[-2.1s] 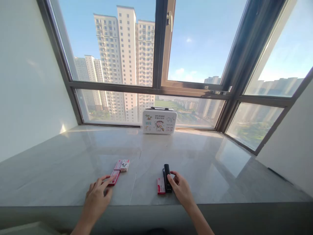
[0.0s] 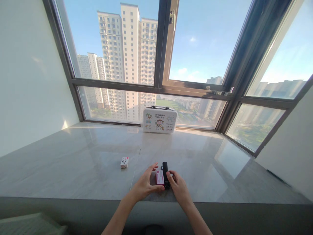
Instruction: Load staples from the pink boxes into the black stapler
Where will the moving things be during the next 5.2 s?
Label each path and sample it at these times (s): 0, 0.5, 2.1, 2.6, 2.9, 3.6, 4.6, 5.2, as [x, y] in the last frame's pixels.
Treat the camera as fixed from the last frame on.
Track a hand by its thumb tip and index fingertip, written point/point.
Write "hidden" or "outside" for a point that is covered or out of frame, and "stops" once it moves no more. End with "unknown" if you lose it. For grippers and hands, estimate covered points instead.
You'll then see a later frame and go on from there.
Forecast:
black stapler: [166, 175] [165, 175] [212, 172] stops
pink staple box: [160, 186] [159, 186] [208, 179] stops
pink staple box: [160, 182] [159, 182] [208, 177] stops
pink staple box: [160, 177] [159, 177] [209, 174] stops
small white printed box: [125, 162] [135, 163] [202, 164] stops
left hand: [162, 185]/[158, 165] [136, 160]/[131, 168] unknown
right hand: [169, 174]/[168, 174] [160, 191]/[164, 180] [217, 187]/[213, 174] [214, 194]/[219, 199] [180, 185]/[181, 187] [163, 180]/[165, 168] [160, 163]/[163, 155] [160, 159]/[163, 152]

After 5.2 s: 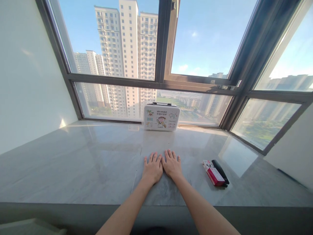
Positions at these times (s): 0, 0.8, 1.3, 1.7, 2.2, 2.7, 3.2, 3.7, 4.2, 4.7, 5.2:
left hand: [162, 163]/[163, 156] [161, 155]/[162, 149] [161, 147]/[161, 143] [161, 143]/[161, 139] [161, 137]/[161, 134] [161, 135]/[161, 132] [162, 142]/[161, 138] [163, 158]/[163, 151] [164, 173]/[163, 163] stops
right hand: [164, 158]/[166, 151] [164, 152]/[167, 146] [164, 146]/[166, 141] [164, 142]/[166, 137] [164, 136]/[166, 133] [164, 134]/[166, 131] [166, 141]/[169, 136] [168, 157]/[170, 150] [167, 172]/[170, 161] [166, 170]/[169, 160] [163, 154]/[167, 147]

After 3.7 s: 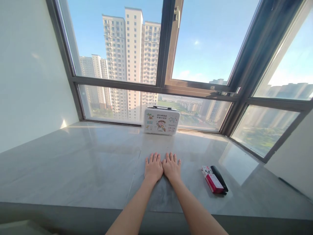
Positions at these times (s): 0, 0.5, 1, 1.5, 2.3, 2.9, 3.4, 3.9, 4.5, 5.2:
black stapler: [220, 178] [220, 178] [220, 178] [220, 178] [220, 178] [220, 178] [217, 178] [167, 172] [177, 177] [177, 181]
pink staple box: [214, 187] [214, 187] [214, 187] [214, 187] [214, 187] [214, 187] [210, 187] [187, 183] [153, 177] [153, 177]
pink staple box: [214, 185] [214, 185] [214, 185] [214, 185] [214, 185] [214, 185] [211, 183] [182, 177] [144, 168] [144, 167]
pink staple box: [216, 181] [216, 181] [216, 181] [216, 181] [216, 181] [216, 181] [212, 180] [160, 172] [144, 164] [138, 177]
small white printed box: [207, 172] [207, 172] [207, 172] [207, 172] [207, 172] [207, 172] [205, 171] [161, 164] stops
left hand: [162, 162]/[161, 155] [161, 177]/[161, 167] [161, 180]/[161, 170] [161, 178]/[161, 168] [162, 177]/[161, 166] [160, 179]/[162, 168] [161, 178]/[161, 168] [161, 174]/[157, 165] [147, 168]/[144, 162] [142, 179]/[141, 169]
right hand: [166, 161]/[168, 154] [165, 176]/[168, 165] [164, 175]/[167, 165] [161, 158]/[166, 151] [161, 150]/[165, 145] [164, 189]/[164, 175] [216, 176]/[215, 181] [167, 171]/[168, 171] [178, 175]/[178, 176] [174, 180]/[178, 177]

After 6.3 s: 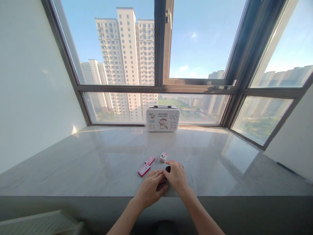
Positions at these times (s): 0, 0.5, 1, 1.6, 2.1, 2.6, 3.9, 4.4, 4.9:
black stapler: [172, 170] [174, 169] [189, 167] [189, 167] [189, 167] [189, 167] [187, 166] [181, 163] [177, 166]
pink staple box: hidden hidden [159, 180] [171, 183] [179, 180] [171, 181] [175, 180] [175, 180] [158, 180]
left hand: [166, 188]/[170, 177] [164, 183]/[169, 176] [159, 184]/[159, 176] [173, 189]/[170, 182] [175, 187]/[174, 176] [173, 186]/[169, 176] [176, 178]/[176, 172] [179, 180]/[175, 172] [162, 181]/[159, 179]
right hand: [167, 169]/[166, 163] [180, 153]/[179, 154] [199, 170]/[198, 171] [175, 177]/[178, 182] [183, 170]/[182, 170] [171, 170]/[171, 170] [198, 167]/[199, 168] [176, 164]/[179, 161] [173, 171]/[177, 167]

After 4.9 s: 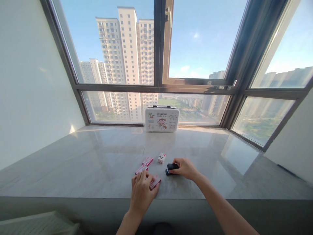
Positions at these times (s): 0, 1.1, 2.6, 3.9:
black stapler: [173, 168] [172, 167] [133, 166] [135, 166]
small white printed box: [162, 157] [162, 157] [130, 162] [130, 161]
left hand: [158, 183]/[156, 181] [152, 171]/[152, 158] [129, 168]/[132, 163] [128, 166]/[132, 161]
right hand: [171, 172]/[175, 168] [172, 170]/[175, 167] [129, 176]/[132, 170] [134, 180]/[137, 165]

